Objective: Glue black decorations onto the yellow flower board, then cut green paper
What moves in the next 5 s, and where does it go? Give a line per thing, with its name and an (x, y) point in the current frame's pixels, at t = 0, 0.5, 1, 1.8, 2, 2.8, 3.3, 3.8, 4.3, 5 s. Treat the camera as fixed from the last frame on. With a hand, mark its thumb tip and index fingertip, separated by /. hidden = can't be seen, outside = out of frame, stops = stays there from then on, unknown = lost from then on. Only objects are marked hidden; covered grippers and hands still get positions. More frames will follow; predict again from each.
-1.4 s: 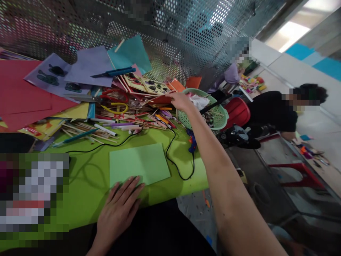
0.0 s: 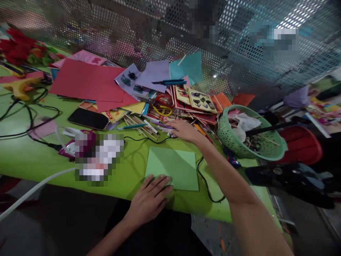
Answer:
blue utility knife: (170, 82) (170, 82) (170, 82) (173, 80) (173, 82) (179, 67) (202, 131) (187, 143) (193, 175) (224, 193)
left hand: (165, 196)/(173, 187) (163, 194)/(173, 187) (164, 194)/(174, 188) (168, 84)/(166, 83) (169, 82)/(166, 82) (172, 74)/(167, 69) (178, 142)/(182, 138) (170, 153)/(167, 150) (178, 175)/(182, 171) (170, 253)/(179, 231)
right hand: (172, 131)/(164, 126) (167, 140)/(158, 134) (208, 174)/(199, 164) (225, 176)/(225, 170) (225, 174)/(225, 169) (226, 171)/(222, 164) (234, 170)/(231, 163) (232, 170)/(230, 161) unknown

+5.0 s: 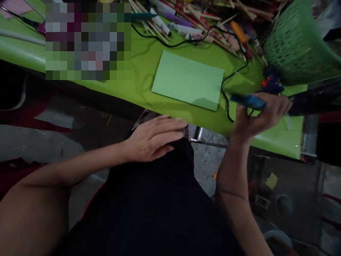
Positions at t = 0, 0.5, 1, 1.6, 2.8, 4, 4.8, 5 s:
blue utility knife: (249, 101) (268, 83) (247, 111) (238, 129) (237, 130) (234, 131) (224, 129) (216, 125)
left hand: (173, 144)/(184, 131) (133, 124)/(133, 120) (190, 100)/(199, 86) (184, 104)/(193, 90) (185, 105)/(196, 90) (186, 108)/(194, 93) stops
right hand: (237, 103)/(251, 96) (249, 97)/(264, 93) (245, 124)/(255, 112) (242, 140)/(246, 127) (239, 139)/(243, 127) (235, 140)/(239, 127) (225, 138)/(228, 125) (220, 135)/(223, 122)

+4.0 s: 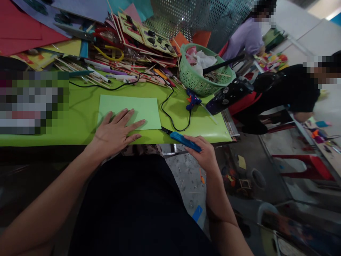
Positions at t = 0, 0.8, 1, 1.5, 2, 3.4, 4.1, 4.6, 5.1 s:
blue utility knife: (182, 140) (174, 141) (168, 140) (168, 141) (169, 141) (157, 143) (146, 144) (142, 145) (136, 146)
left hand: (140, 134)/(144, 121) (141, 135)/(144, 120) (140, 134)/(144, 120) (139, 132)/(143, 118) (130, 122)/(137, 113) (126, 121)/(132, 109) stops
right hand: (186, 147)/(184, 136) (178, 148)/(176, 137) (174, 147)/(171, 136) (173, 147)/(170, 136) (172, 148)/(169, 137) (162, 150)/(159, 139) (152, 151)/(148, 140) (148, 153)/(143, 141) (142, 154)/(137, 142)

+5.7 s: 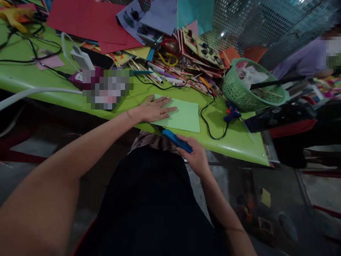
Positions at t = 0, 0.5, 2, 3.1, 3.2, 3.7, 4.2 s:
blue utility knife: (174, 139) (174, 138) (147, 44) (251, 138) (249, 137) (245, 135) (245, 135)
light green paper sheet: (175, 114) (175, 113) (174, 113) (171, 108) (170, 108) (184, 104) (224, 87)
light green paper sheet: hidden hidden hidden hidden hidden (182, 97) (173, 72)
left hand: (169, 116)/(176, 108) (169, 115)/(176, 108) (164, 109)/(164, 96) (165, 107)/(160, 97) (165, 107)/(160, 97) (169, 94)/(164, 93) (157, 74)/(153, 79)
right hand: (178, 147)/(177, 136) (178, 147)/(177, 135) (155, 54)/(152, 42) (256, 146)/(255, 141) (253, 145)/(253, 139) (230, 123)/(227, 119) (232, 102)/(227, 109)

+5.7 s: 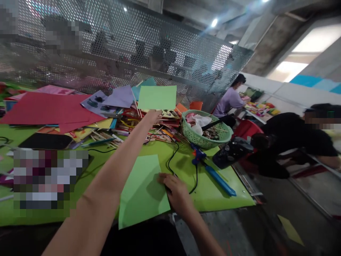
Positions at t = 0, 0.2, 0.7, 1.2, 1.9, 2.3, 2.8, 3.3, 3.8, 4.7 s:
light green paper sheet: (144, 190) (143, 187) (144, 185) (145, 184) (145, 180) (145, 178) (142, 181) (142, 184) (142, 186) (140, 184)
light green paper sheet: (158, 97) (155, 107) (155, 113) stops
thin wooden stick: hidden hidden hidden hidden hidden hidden hidden hidden (115, 141) (149, 111)
thin wooden stick: hidden hidden hidden hidden hidden hidden hidden hidden (115, 142) (150, 111)
left hand: (163, 111)/(159, 108) (160, 121)/(157, 117) (140, 183)/(146, 168) (131, 218)/(134, 211) (131, 201)/(127, 207) (133, 196)/(137, 189) (139, 200)/(141, 186) (140, 206)/(144, 189) (138, 205)/(143, 190) (127, 148)/(127, 134)
right hand: (166, 186)/(156, 183) (166, 187)/(156, 181) (168, 189)/(157, 187) (168, 205)/(158, 202) (162, 193)/(163, 195) (168, 198)/(164, 199) (159, 157)/(152, 156) (123, 146)/(124, 147) (121, 146)/(124, 147) (145, 110)/(147, 109)

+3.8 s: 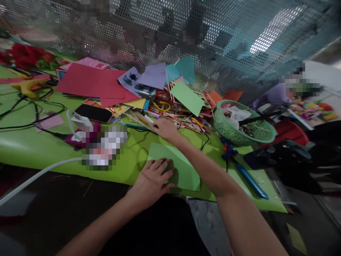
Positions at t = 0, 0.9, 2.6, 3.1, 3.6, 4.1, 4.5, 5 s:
thin wooden stick: (148, 121) (194, 94) (202, 122) (198, 131) (207, 138) (201, 139) (185, 146) (177, 149)
thin wooden stick: (147, 122) (193, 93) (198, 122) (190, 130) (156, 125) (159, 126) stops
left hand: (172, 183)/(176, 171) (170, 130)/(167, 115) unknown
right hand: (154, 126)/(155, 128) (192, 91)/(192, 91) (221, 111)/(212, 114) (218, 120)/(211, 119) (226, 134)/(224, 134) (224, 136)/(217, 136) (197, 147)/(195, 145) (189, 150)/(187, 151)

